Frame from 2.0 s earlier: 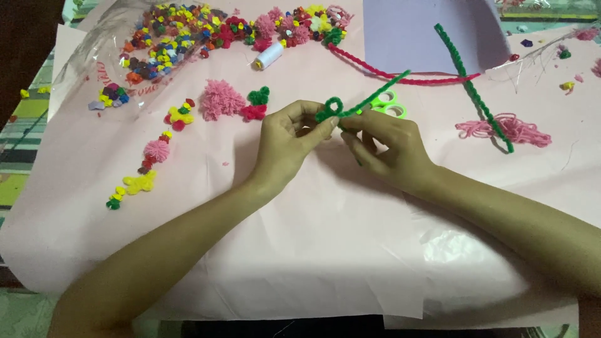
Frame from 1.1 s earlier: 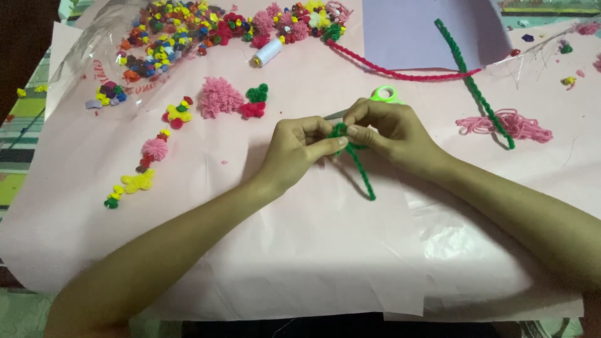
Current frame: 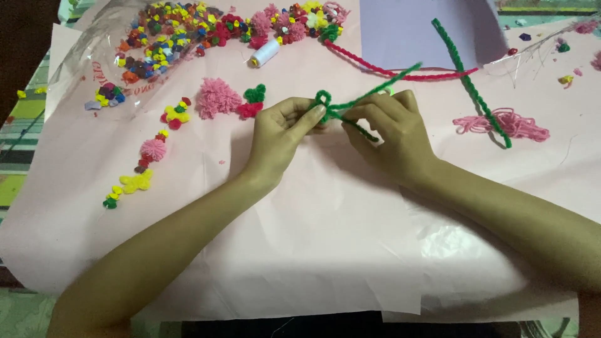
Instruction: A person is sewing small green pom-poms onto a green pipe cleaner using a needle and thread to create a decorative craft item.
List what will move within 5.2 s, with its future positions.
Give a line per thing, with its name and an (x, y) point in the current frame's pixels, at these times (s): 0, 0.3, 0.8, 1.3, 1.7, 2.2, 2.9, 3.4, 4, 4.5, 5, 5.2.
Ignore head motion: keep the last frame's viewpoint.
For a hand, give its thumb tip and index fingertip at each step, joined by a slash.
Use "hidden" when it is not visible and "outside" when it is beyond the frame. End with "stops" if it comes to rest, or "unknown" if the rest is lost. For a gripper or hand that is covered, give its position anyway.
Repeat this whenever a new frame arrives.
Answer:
green pipe cleaner with loops: (332, 111) (328, 112) (341, 129) (344, 148) (336, 131) (342, 132) (325, 118) (349, 135) (346, 131) (347, 130) (348, 131) (345, 125)
left hand: (323, 108)/(325, 109) (325, 110)/(327, 106) (344, 130)/(345, 127) (343, 141)/(349, 141) (337, 128)/(333, 127) (344, 141)/(345, 137) (321, 108)/(321, 114) (340, 138)/(345, 135) (348, 145)/(347, 139) (347, 137)/(343, 140) (345, 139)/(350, 134) (343, 134)/(346, 130)
right hand: (347, 119)/(346, 114) (332, 138)/(333, 137) (341, 130)/(338, 118) (344, 142)/(344, 142) (352, 108)/(345, 109) (345, 133)/(345, 130) (352, 114)/(336, 105) (348, 128)/(348, 131) (344, 114)/(353, 114) (352, 105)/(356, 111) (337, 116)/(339, 89) (345, 109)/(344, 114)

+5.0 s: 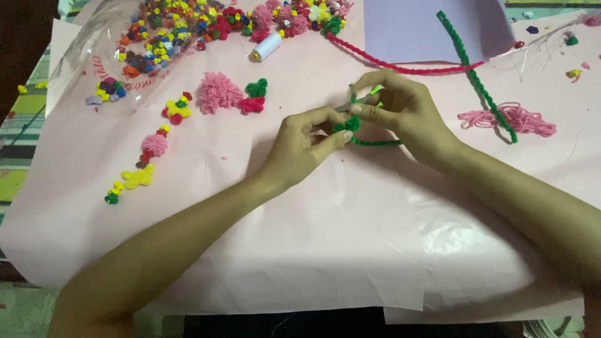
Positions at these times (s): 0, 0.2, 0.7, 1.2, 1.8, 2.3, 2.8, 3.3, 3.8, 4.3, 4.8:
green pipe cleaner with loops: (351, 126) (349, 119) (344, 116) (337, 103) (336, 132) (338, 127) (340, 131) (341, 124) (345, 137) (345, 138) (337, 120)
left hand: (348, 134)/(353, 129) (346, 129)/(349, 125) (349, 124)/(339, 113) (332, 108)/(335, 108) (344, 127)/(346, 135) (341, 131)/(340, 137) (344, 134)/(345, 141) (340, 130)/(336, 133) (332, 131)/(333, 141) (346, 137)/(344, 147) (337, 123)/(338, 129)
right hand: (341, 110)/(342, 83) (349, 103)/(347, 109) (343, 116)/(343, 107) (354, 102)/(353, 82) (353, 119)/(354, 118) (347, 125)/(355, 136) (344, 133)/(350, 135) (357, 97)/(350, 128) (350, 127)/(352, 140) (351, 134)/(356, 135) (343, 125)/(344, 123)

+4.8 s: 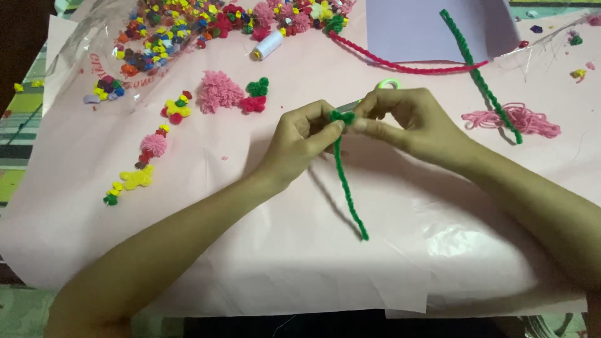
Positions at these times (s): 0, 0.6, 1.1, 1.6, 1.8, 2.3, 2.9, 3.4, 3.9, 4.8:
green pipe cleaner with loops: (342, 122) (356, 142) (342, 111) (344, 133) (350, 133) (354, 134) (347, 114) (351, 120) (351, 115) (341, 116)
left hand: (342, 126)/(343, 132) (352, 129)/(362, 143) (332, 111)/(338, 123) (346, 125)/(351, 122) (351, 135)/(349, 138) (361, 146)/(360, 136) (343, 113)/(347, 105) (350, 123)/(343, 117) (346, 126)/(338, 119) (341, 110)/(337, 117)
right hand: (349, 128)/(350, 126) (357, 135)/(360, 148) (366, 118)/(363, 110) (360, 113)/(354, 114) (381, 92)/(359, 104) (355, 106)/(361, 104) (343, 117)/(343, 111) (347, 123)/(346, 114) (362, 96)/(340, 111) (348, 115)/(343, 108)

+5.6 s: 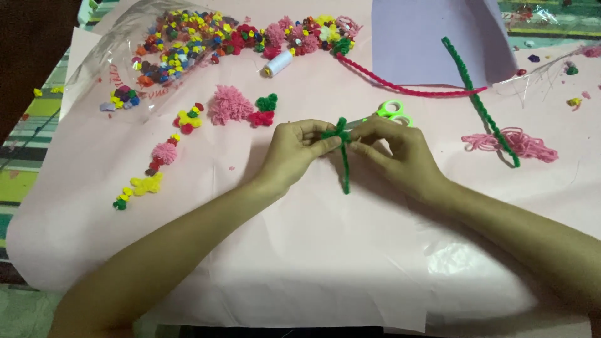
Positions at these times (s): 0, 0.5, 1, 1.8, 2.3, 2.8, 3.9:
green pipe cleaner with loops: (342, 136) (346, 131) (355, 145) (352, 147) (348, 135) (348, 139) (354, 131)
left hand: (343, 140)/(341, 131) (344, 132)/(345, 121) (353, 155)/(355, 142) (349, 157)/(347, 150) (347, 146)/(345, 126) (343, 143)/(344, 120) (349, 139)/(340, 111)
right hand: (347, 146)/(344, 136) (366, 122)/(361, 109) (360, 134)/(365, 147) (354, 138)/(353, 145) (351, 138)/(353, 139) (355, 136)/(353, 132) (369, 117)/(356, 127)

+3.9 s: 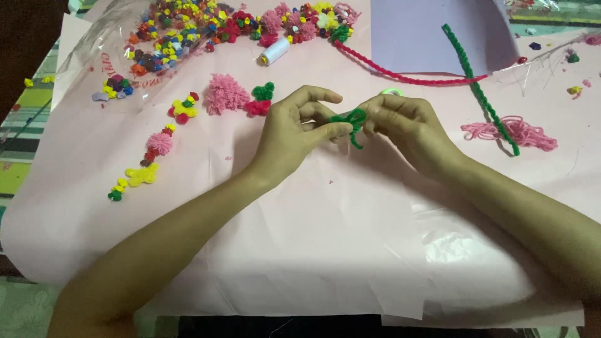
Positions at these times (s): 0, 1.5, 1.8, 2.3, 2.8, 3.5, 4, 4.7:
green pipe cleaner with loops: (353, 120) (342, 124) (346, 128) (342, 124) (340, 113) (346, 116) (344, 118) (354, 128)
left hand: (347, 128)/(339, 100) (346, 121)/(348, 124) (348, 138)/(346, 136) (348, 134)/(344, 128) (335, 118)/(338, 106) (346, 117)/(350, 117) (343, 121)/(347, 121) (355, 130)/(359, 125)
right hand: (368, 106)/(355, 116) (359, 120)/(354, 115) (355, 131)/(359, 137) (368, 103)/(361, 88) (346, 135)/(342, 133) (360, 104)/(356, 107) (366, 100)/(362, 111) (360, 115)/(358, 120)

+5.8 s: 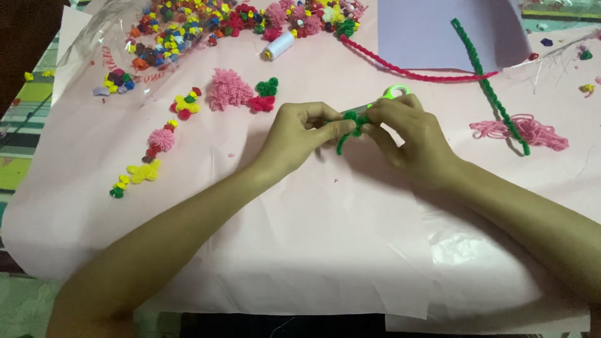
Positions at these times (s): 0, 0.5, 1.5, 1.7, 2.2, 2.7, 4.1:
green pipe cleaner with loops: (355, 122) (351, 127) (351, 112) (357, 117) (344, 114) (345, 123) (352, 108)
left hand: (353, 126)/(346, 124) (354, 127)/(359, 132) (346, 116)/(346, 113) (351, 121)/(357, 119) (344, 121)/(343, 123) (347, 133)/(351, 134) (353, 116)/(346, 125)
right hand: (366, 124)/(363, 125) (371, 122)/(367, 128) (384, 94)/(369, 115) (368, 114)/(364, 118) (353, 133)/(351, 133) (359, 123)/(368, 130) (353, 119)/(352, 118)

